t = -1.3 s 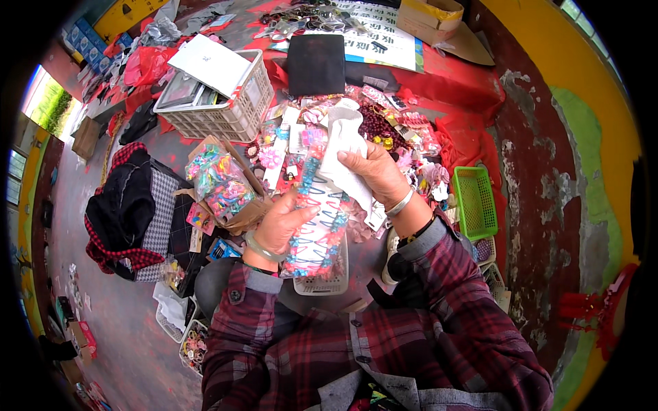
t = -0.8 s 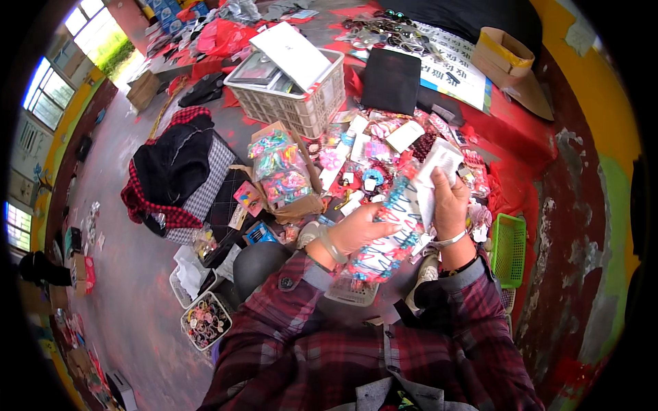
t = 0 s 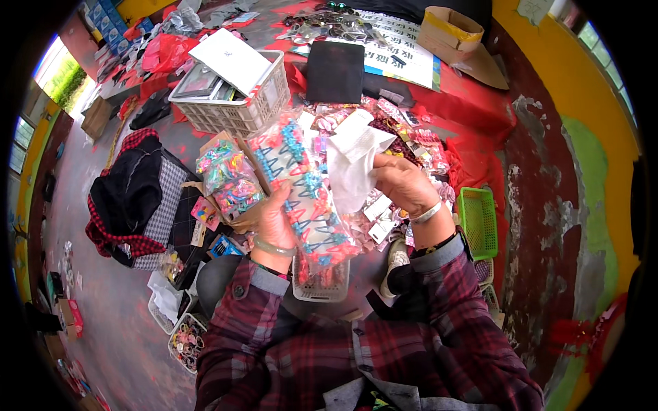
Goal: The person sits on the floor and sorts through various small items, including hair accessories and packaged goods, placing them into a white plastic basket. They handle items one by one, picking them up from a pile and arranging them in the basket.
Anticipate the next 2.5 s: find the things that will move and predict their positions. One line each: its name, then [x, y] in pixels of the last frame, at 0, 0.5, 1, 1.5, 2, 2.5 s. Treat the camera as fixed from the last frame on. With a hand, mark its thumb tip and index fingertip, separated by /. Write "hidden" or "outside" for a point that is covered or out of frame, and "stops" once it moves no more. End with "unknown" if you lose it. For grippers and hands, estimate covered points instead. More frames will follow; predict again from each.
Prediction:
clear packet of colorful hair clips: [303, 190] [300, 193] [315, 205] [334, 221] [334, 239] [322, 200]
white wiping cloth: [353, 159] [350, 170] [380, 197] [350, 162] [318, 200] [336, 180]
left hand: [288, 183]/[305, 166] [286, 182]/[296, 167] [302, 188]/[307, 181] [326, 205]/[335, 198] [309, 182]/[333, 173] [331, 200]/[337, 190]
right hand: [372, 172]/[355, 165] [372, 171]/[377, 170] [387, 170]/[383, 168] [350, 199]/[334, 184] [348, 202]/[346, 186] [344, 179]/[351, 166]

